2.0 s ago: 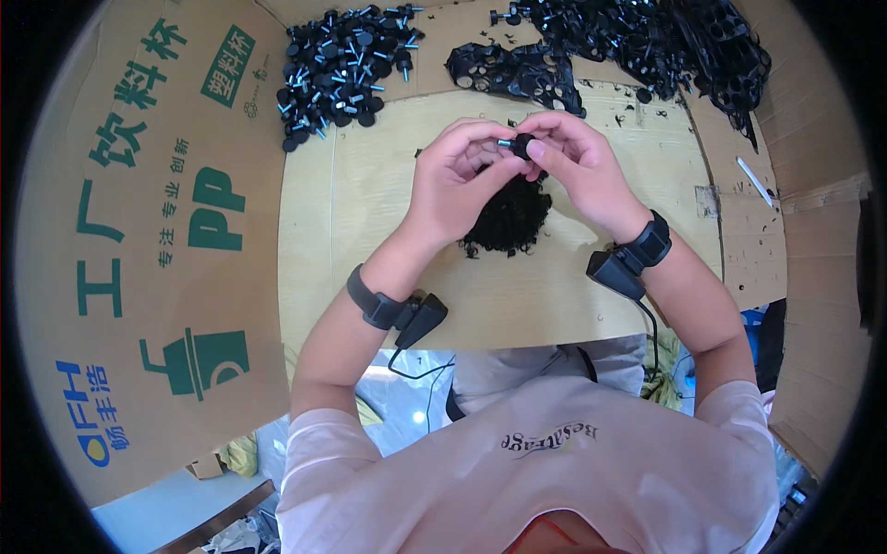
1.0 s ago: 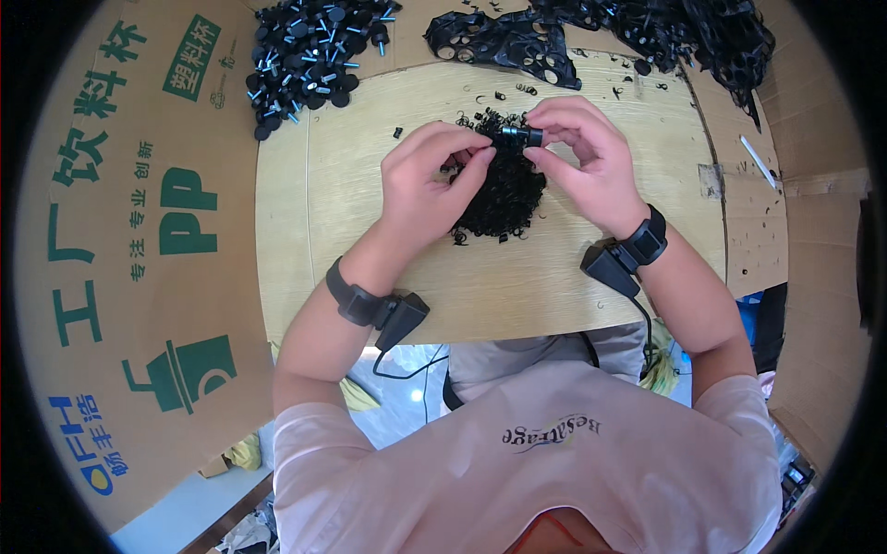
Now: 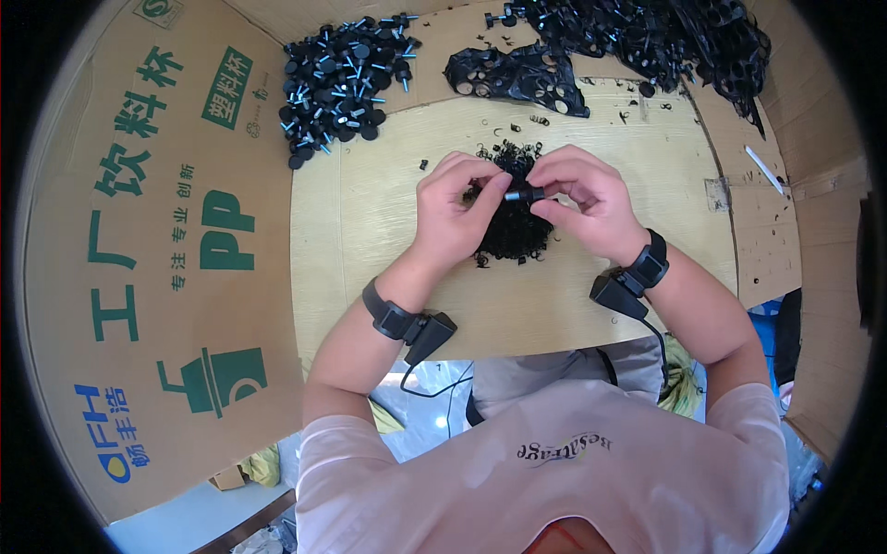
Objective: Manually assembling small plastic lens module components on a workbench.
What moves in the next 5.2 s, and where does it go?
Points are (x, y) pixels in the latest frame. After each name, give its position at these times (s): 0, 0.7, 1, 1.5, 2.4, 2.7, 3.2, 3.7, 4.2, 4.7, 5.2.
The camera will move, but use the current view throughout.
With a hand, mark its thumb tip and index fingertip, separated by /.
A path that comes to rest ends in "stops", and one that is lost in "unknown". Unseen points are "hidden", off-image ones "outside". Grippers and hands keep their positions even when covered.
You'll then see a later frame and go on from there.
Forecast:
black rubber foot with threaded stud: (528, 194) (524, 179) (527, 174) (528, 168) (559, 122) (522, 173) (520, 174) (555, 161) (590, 117) (527, 160) (298, 96)
left hand: (498, 181)/(499, 177) (509, 190)/(515, 173) (511, 188)/(512, 172) (499, 178)/(493, 172) (342, 126)/(346, 118) (508, 186)/(507, 169) (508, 185)/(502, 178) (460, 147)/(456, 147) (496, 194)/(516, 185) (506, 167)/(505, 151) (310, 83)/(302, 85)
right hand: (537, 210)/(533, 182) (534, 191)/(534, 186) (534, 192)/(528, 183) (534, 186)/(533, 160) (563, 129)/(565, 108) (535, 175)/(528, 158) (525, 192)/(518, 162) (560, 155)/(544, 162) (604, 113)/(588, 109) (538, 166)/(523, 142) (543, 63)/(538, 43)

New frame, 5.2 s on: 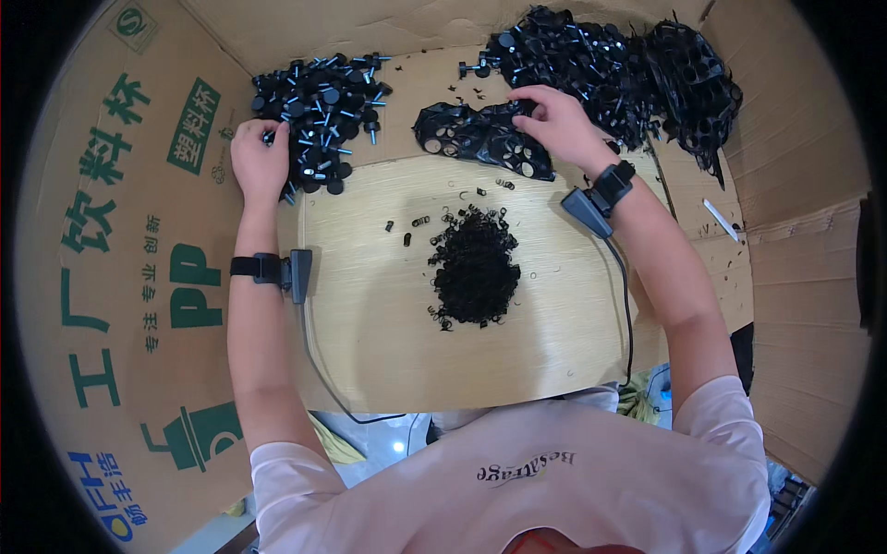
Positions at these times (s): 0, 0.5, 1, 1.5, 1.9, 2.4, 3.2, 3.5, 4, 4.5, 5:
black rubber foot with threaded stud: hidden hidden (573, 114) (555, 46) (560, 268) (539, 317) (487, 252) (490, 256) (497, 239) (491, 248) (488, 249)
black perforated rubber sheet: (485, 136) (488, 134) (550, 166) (623, 203) (614, 261) (624, 271) stops
left hand: (282, 124)/(273, 125) (445, 118)/(439, 86) (571, 112)/(566, 104) (543, 29)/(540, 43) (555, 256)/(555, 257) (525, 325)/(521, 307) (473, 262)/(472, 237) (468, 261)/(473, 249) (462, 256)/(466, 252) (464, 253)/(472, 236) (463, 248)/(470, 238)
right hand: (517, 122)/(514, 100) (524, 115)/(520, 102) (583, 140)/(586, 126) (659, 190)/(664, 184) (647, 311)/(643, 299) (572, 339)/(563, 304) (494, 265)/(486, 240) (494, 269)/(487, 241) (502, 253)/(494, 225) (497, 265)/(488, 233) (492, 264)/(486, 236)

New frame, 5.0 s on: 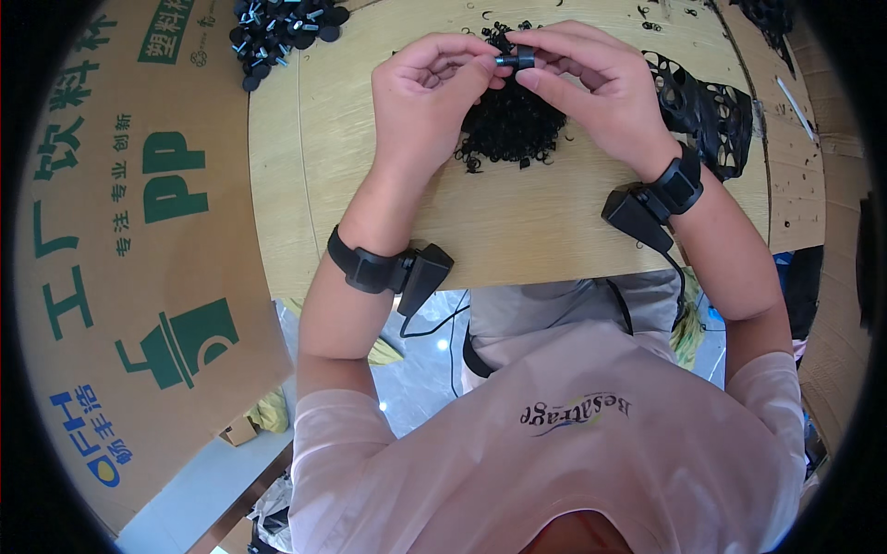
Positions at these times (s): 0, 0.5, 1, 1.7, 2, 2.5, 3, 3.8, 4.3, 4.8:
black rubber foot with threaded stud: (520, 58) (517, 55) (514, 56) (514, 57) (511, 58) (518, 52) (524, 40) (674, 100) (574, 45) (510, 29)
left hand: (485, 60)/(493, 48) (491, 63)/(498, 45) (495, 65)/(501, 45) (500, 71)/(496, 44) (498, 72)/(494, 45) (492, 64)/(483, 34) (445, 34)/(425, 17) (244, 86)/(231, 92) (365, 30)/(364, 13) (491, 44)/(492, 36)
right hand: (526, 77)/(514, 41) (526, 74)/(513, 36) (529, 78)/(510, 35) (527, 77)/(511, 35) (526, 77)/(510, 34) (530, 67)/(517, 38) (527, 66)/(520, 36) (679, 124)/(677, 84) (588, 58)/(567, 23) (522, 41)/(506, 8)

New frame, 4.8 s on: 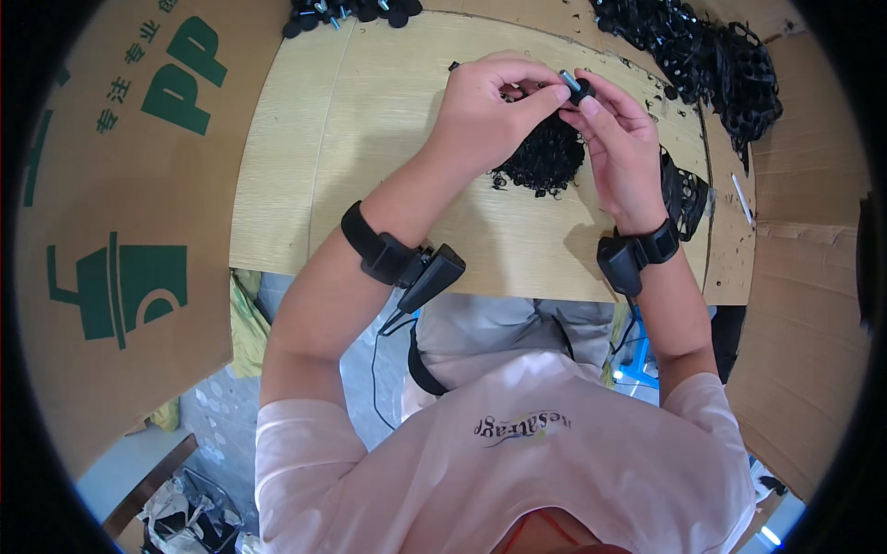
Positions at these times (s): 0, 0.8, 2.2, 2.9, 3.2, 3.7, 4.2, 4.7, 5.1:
black rubber foot with threaded stud: hidden hidden hidden (631, 170) (626, 160) (637, 167) (624, 201) (581, 218) (515, 197)
black perforated rubber sheet: (682, 194) (682, 194) (682, 194) (680, 183) (678, 187) (688, 196) (709, 183) (657, 215) (594, 263)
left hand: (562, 94)/(560, 87) (536, 74)/(530, 70) outside (630, 187)/(612, 176) (619, 169)/(599, 161) (633, 180)/(611, 177) (625, 214)/(607, 211) (585, 235)/(570, 240) (519, 205)/(513, 225)
right hand: (586, 102)/(577, 72) (585, 106)/(567, 84) (595, 179)/(597, 145) (647, 184)/(650, 166) (640, 174)/(635, 162) (650, 182)/(650, 174) (732, 183)/(730, 177) (679, 217)/(685, 212) (623, 251)/(626, 240)

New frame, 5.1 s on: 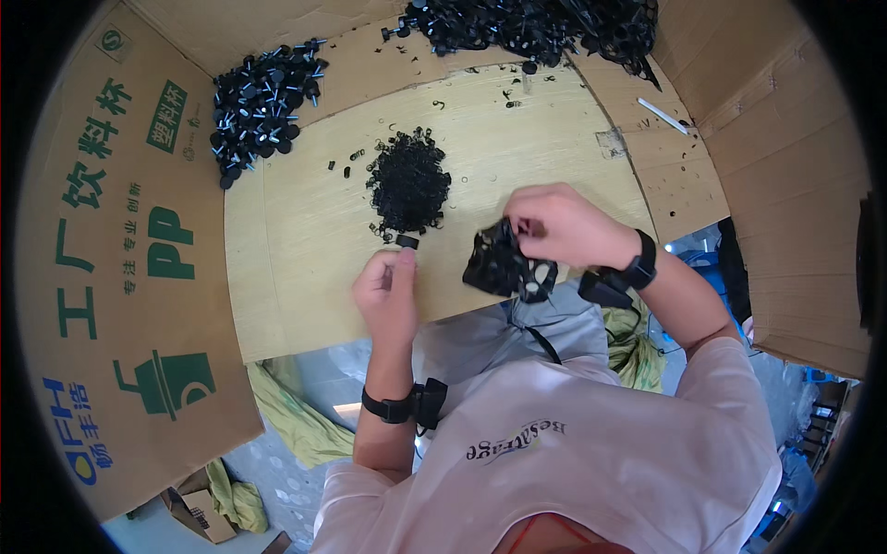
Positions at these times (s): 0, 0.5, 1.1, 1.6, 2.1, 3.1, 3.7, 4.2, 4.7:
black rubber foot with threaded stud: (406, 242) (415, 241) (447, 241) (438, 138) (426, 152) (427, 158) (430, 144) (429, 152) (431, 141)
black perforated rubber sheet: (507, 263) (564, 81) (616, 21) hidden hidden hidden hidden hidden hidden
left hand: (407, 247)/(412, 265) (412, 248)/(418, 271) (447, 253)/(443, 257) (430, 159)/(425, 145) (413, 160)/(416, 142) (413, 162)/(412, 152) (413, 158)/(415, 149) (405, 152)/(406, 142) (404, 156)/(409, 139)
right hand: (526, 241)/(522, 230) (587, 66)/(587, 57) (643, 69)/(643, 38) (441, 152)/(427, 123) (429, 166)/(420, 136) (433, 172)/(427, 148) (433, 161)/(427, 130) (432, 166)/(423, 139) (435, 144)/(426, 126)

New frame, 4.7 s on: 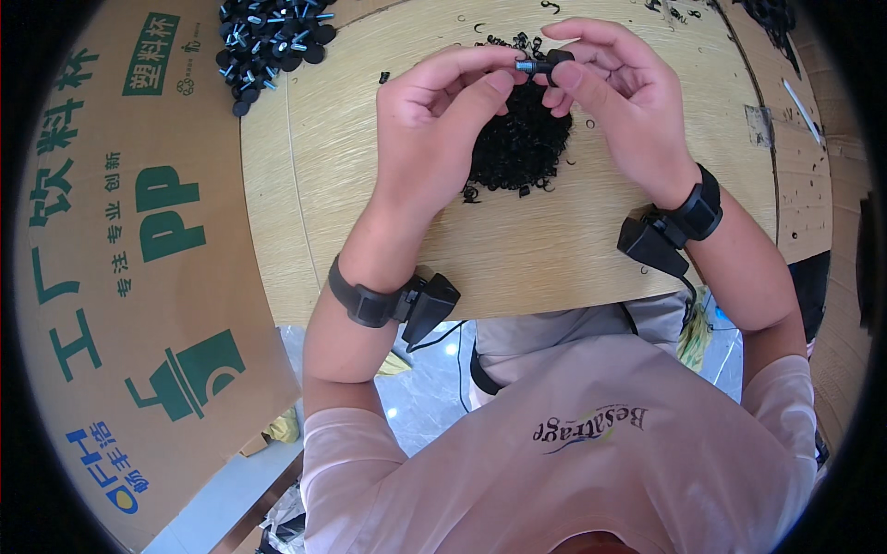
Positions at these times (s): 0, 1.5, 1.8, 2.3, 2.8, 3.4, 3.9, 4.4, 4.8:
black rubber foot with threaded stud: (552, 64) (542, 67) (540, 70) (534, 76) (531, 84) (536, 73) (534, 79) (543, 54) (539, 77)
left hand: (505, 80)/(513, 53) (503, 86)/(507, 55) (512, 89)/(513, 53) (503, 78)/(509, 55) (494, 81)/(509, 63) (511, 90)/(513, 59) (495, 72)/(487, 41) (501, 87)/(502, 55) (491, 65)/(481, 39)
right hand: (562, 71)/(543, 37) (554, 87)/(545, 45) (549, 97)/(540, 47) (548, 96)/(532, 60) (550, 99)/(529, 74) (546, 93)/(534, 53) (544, 98)/(530, 58) (555, 79)/(542, 36) (549, 96)/(537, 51)

